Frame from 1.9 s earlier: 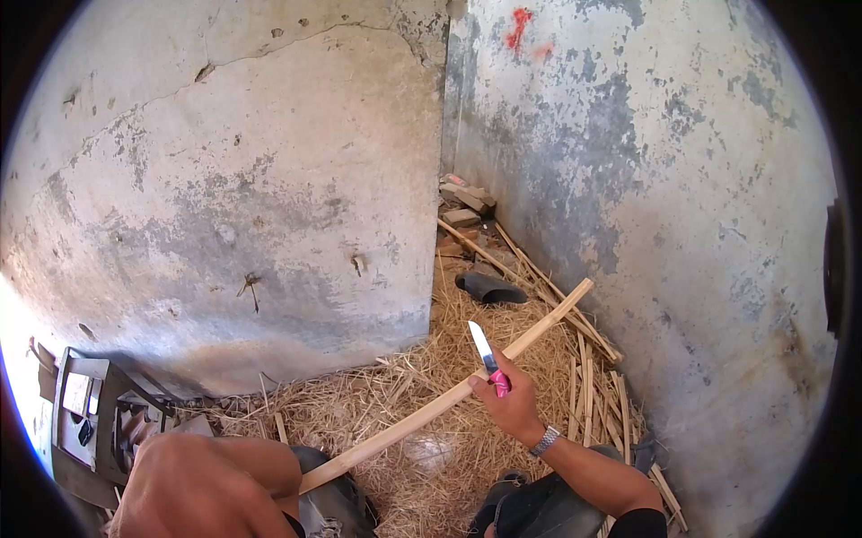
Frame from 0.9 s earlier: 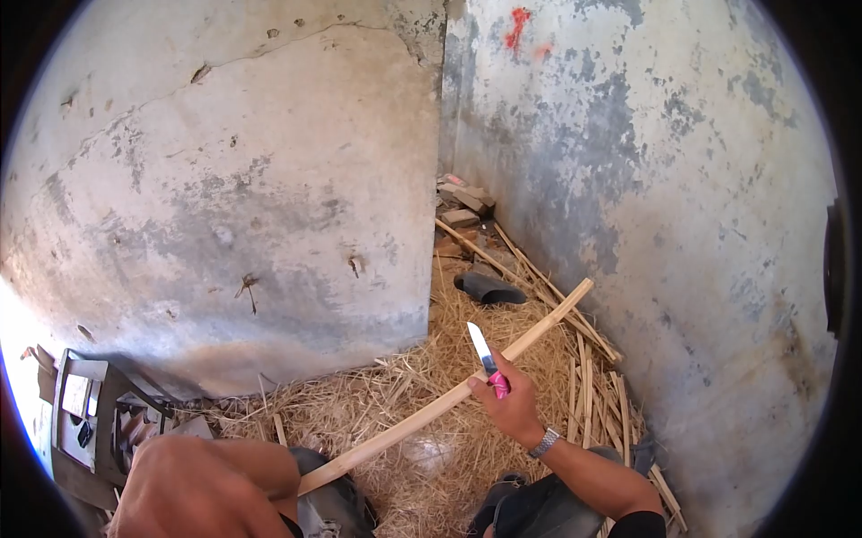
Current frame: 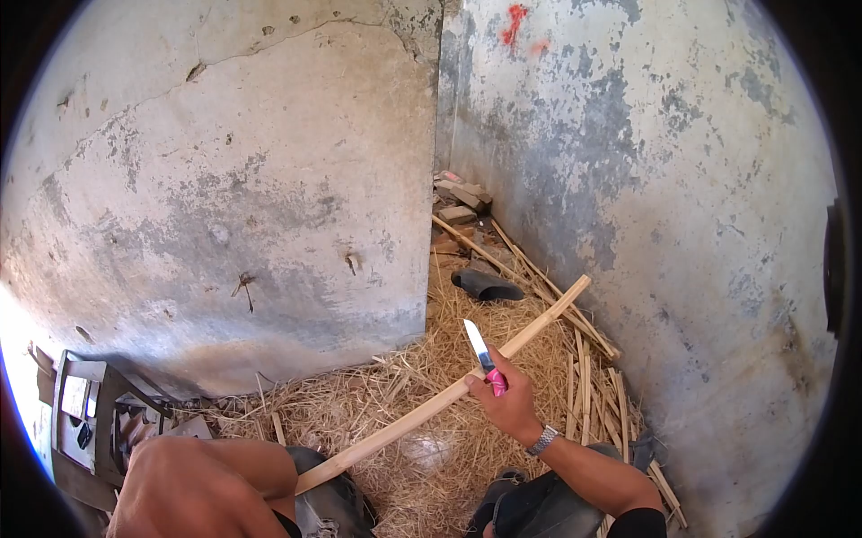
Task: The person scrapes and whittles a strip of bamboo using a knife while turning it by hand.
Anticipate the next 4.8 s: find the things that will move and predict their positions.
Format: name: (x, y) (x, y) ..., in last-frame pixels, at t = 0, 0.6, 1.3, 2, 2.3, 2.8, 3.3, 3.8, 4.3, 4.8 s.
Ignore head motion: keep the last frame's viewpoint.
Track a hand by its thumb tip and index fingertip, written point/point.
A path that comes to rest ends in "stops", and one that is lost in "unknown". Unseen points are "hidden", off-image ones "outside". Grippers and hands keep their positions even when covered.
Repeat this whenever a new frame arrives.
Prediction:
long flat bamboo strip: (435, 405) (435, 406) (436, 405) (435, 406) (434, 406) (434, 406) (433, 406) (434, 406) (435, 410) (528, 372)
knife with pink handle: (485, 360) (484, 360) (486, 360) (486, 361) (486, 360) (485, 360) (485, 360) (486, 361) (495, 358) (646, 343)
right hand: (471, 381)/(487, 348) (469, 381)/(487, 348) (470, 381)/(487, 347) (471, 381)/(488, 347) (470, 382)/(489, 347) (470, 381)/(489, 349) (469, 381)/(488, 348) (470, 381)/(487, 348) (477, 381)/(496, 343) (601, 375)/(648, 299)

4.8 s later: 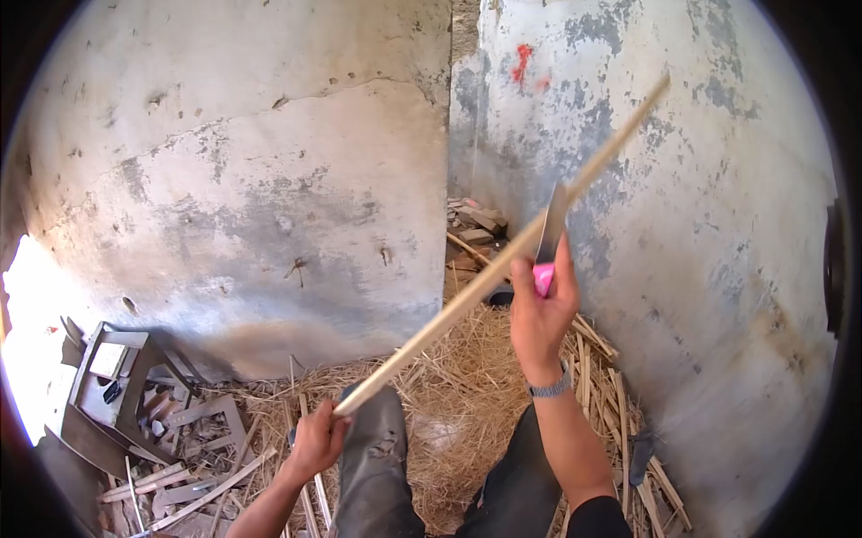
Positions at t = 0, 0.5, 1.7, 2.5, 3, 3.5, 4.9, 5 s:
long flat bamboo strip: (488, 277) (49, 326) (328, 463) (432, 431) (444, 443) (415, 441) (458, 434) (457, 434)
knife with pink handle: (548, 247) (543, 294) (470, 469) (585, 414) (582, 353) (481, 397) (494, 397) (460, 437)
left hand: (348, 421)/(336, 412) (115, 308)/(144, 291) (437, 460)/(444, 440) (325, 493)/(321, 478) (360, 485)/(360, 483) (380, 473)/(377, 466) (437, 474)/(435, 476) (436, 475)/(435, 476)
right hand: (517, 259)/(549, 226) (518, 304)/(550, 269) (443, 486)/(465, 455) (573, 420)/(584, 414) (555, 364)/(566, 358) (487, 413)/(476, 430) (496, 400)/(521, 418) (456, 445)/(488, 447)

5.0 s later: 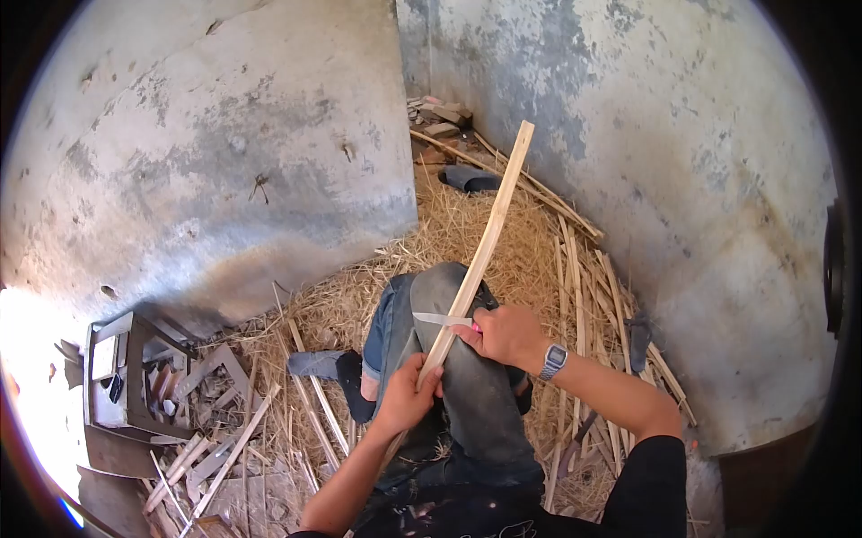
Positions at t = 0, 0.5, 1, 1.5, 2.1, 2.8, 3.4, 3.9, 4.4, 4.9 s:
long flat bamboo strip: (454, 319) (449, 322) (452, 319) (455, 315) (459, 309) (469, 319) (473, 312) (463, 310) (465, 330) (459, 322)
knife with pink handle: (458, 321) (460, 312) (477, 300) (498, 258) (479, 254) (513, 234) (483, 315) (489, 293) (496, 281) (494, 255)
left hand: (440, 369)/(439, 371) (439, 365)/(432, 361) (438, 373)/(437, 370) (437, 387)/(442, 387) (435, 378)/(428, 376) (445, 383)/(440, 356) (445, 383)/(436, 353) (443, 382)/(438, 357) (421, 425)/(406, 397) (401, 433)/(395, 440)
right hand: (455, 330)/(489, 329) (456, 319)/(493, 318) (468, 304)/(500, 306) (496, 255)/(516, 275) (488, 259)/(491, 264) (522, 249)/(527, 257) (485, 317)/(485, 316) (486, 304)/(493, 307) (506, 287)/(519, 298) (501, 262)/(512, 278)

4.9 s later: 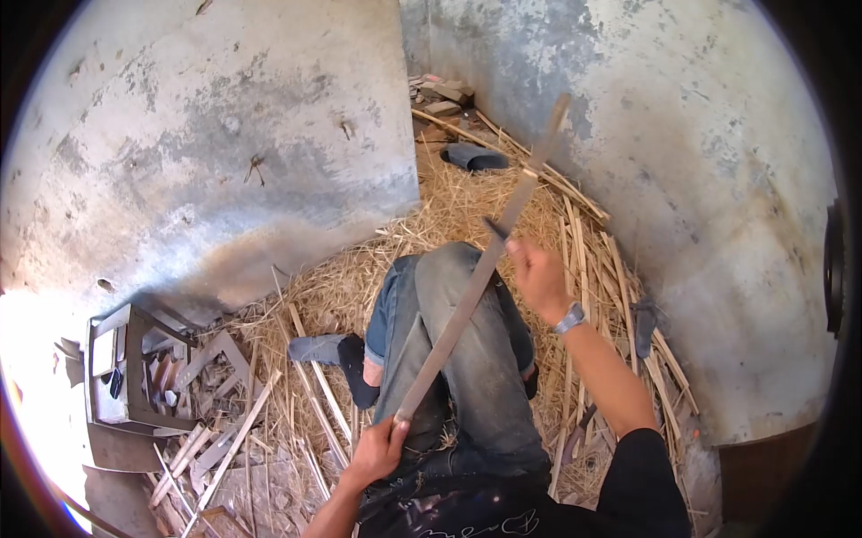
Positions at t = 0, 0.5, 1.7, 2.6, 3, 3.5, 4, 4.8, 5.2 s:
long flat bamboo strip: (466, 307) (475, 260) (459, 290) (468, 279) (468, 295) (476, 287) (478, 291) (460, 321) (454, 323)
knife with pink handle: (504, 235) (468, 314) (469, 274) (492, 212) (506, 185) (456, 332) (503, 301) (527, 244) (511, 263)
left hand: (406, 424)/(400, 431) (444, 337)/(446, 367) (406, 377)/(414, 415) (434, 358)/(428, 392) (409, 375)/(404, 414) (430, 360)/(429, 400) (421, 375)/(430, 412) (360, 450)/(357, 473) (339, 467)/(337, 486)
right hand: (511, 243)/(522, 260) (480, 318)/(500, 330) (482, 277)/(496, 296) (501, 215)/(511, 240) (515, 187)/(522, 210) (467, 338)/(486, 351) (506, 322)/(511, 325) (513, 267)/(535, 284) (513, 273)/(540, 277)

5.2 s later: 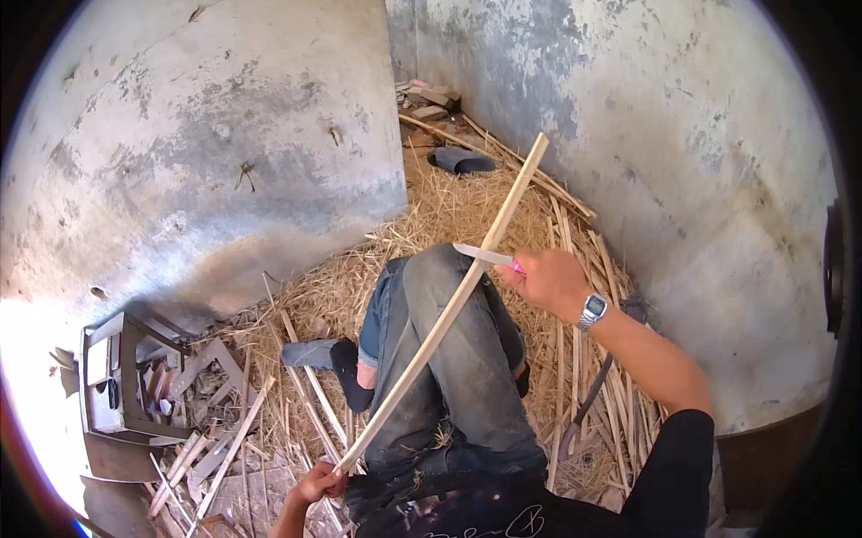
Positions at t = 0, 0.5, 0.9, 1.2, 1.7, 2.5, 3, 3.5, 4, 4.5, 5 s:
long flat bamboo strip: (444, 323) (430, 319) (436, 312) (425, 326) (428, 332) (427, 348) (424, 345) (422, 349) stops
knife with pink handle: (498, 260) (515, 188) (515, 201) (472, 249) (508, 211) (501, 222) (477, 269) (492, 232) (529, 176) (511, 202) (513, 199)
left hand: (335, 468)/(334, 487) (324, 457)/(321, 478) (332, 452)/(333, 470) (375, 424)/(375, 410) (381, 433)/(370, 432) (371, 453)/(360, 449) (369, 448)/(355, 450) (369, 451)/(358, 459) (364, 454)/(361, 463) (362, 460)/(351, 458) (360, 459)/(349, 455)
right hand: (500, 269)/(527, 273) (517, 200)/(534, 213) (518, 205)/(542, 221) (471, 258)/(500, 266) (507, 217)/(533, 232) (492, 237)/(521, 246) (485, 273)/(513, 271) (492, 239)/(523, 251) (525, 182)/(548, 206) (502, 215)/(531, 235) (517, 205)/(546, 226)

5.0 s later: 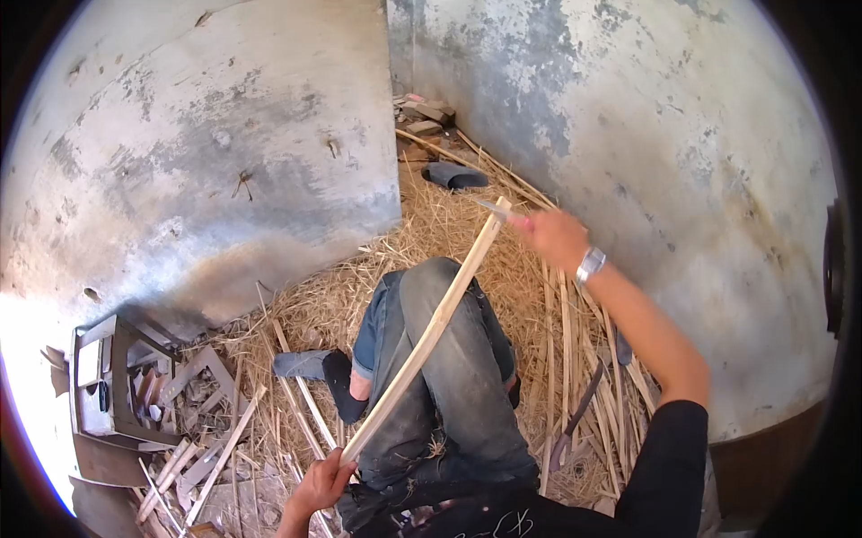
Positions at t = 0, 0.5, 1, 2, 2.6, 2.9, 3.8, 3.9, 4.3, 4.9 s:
knife with pink handle: (506, 215) (534, 184) (493, 251) (473, 303) (469, 301) (485, 276) (522, 246) (492, 300) (512, 245) (528, 225)
left hand: (354, 467)/(343, 463) (342, 468)/(332, 462) (347, 468)/(336, 468) (343, 463)/(344, 435) stops
right hand: (510, 221)/(537, 241) (538, 192)/(559, 217) (494, 254)/(515, 272) (484, 297)/(510, 304) (483, 289)/(513, 295) (492, 278)/(510, 281) (517, 260)/(539, 271) (501, 295)/(524, 298) (513, 254)/(531, 270) (528, 238)/(548, 251)

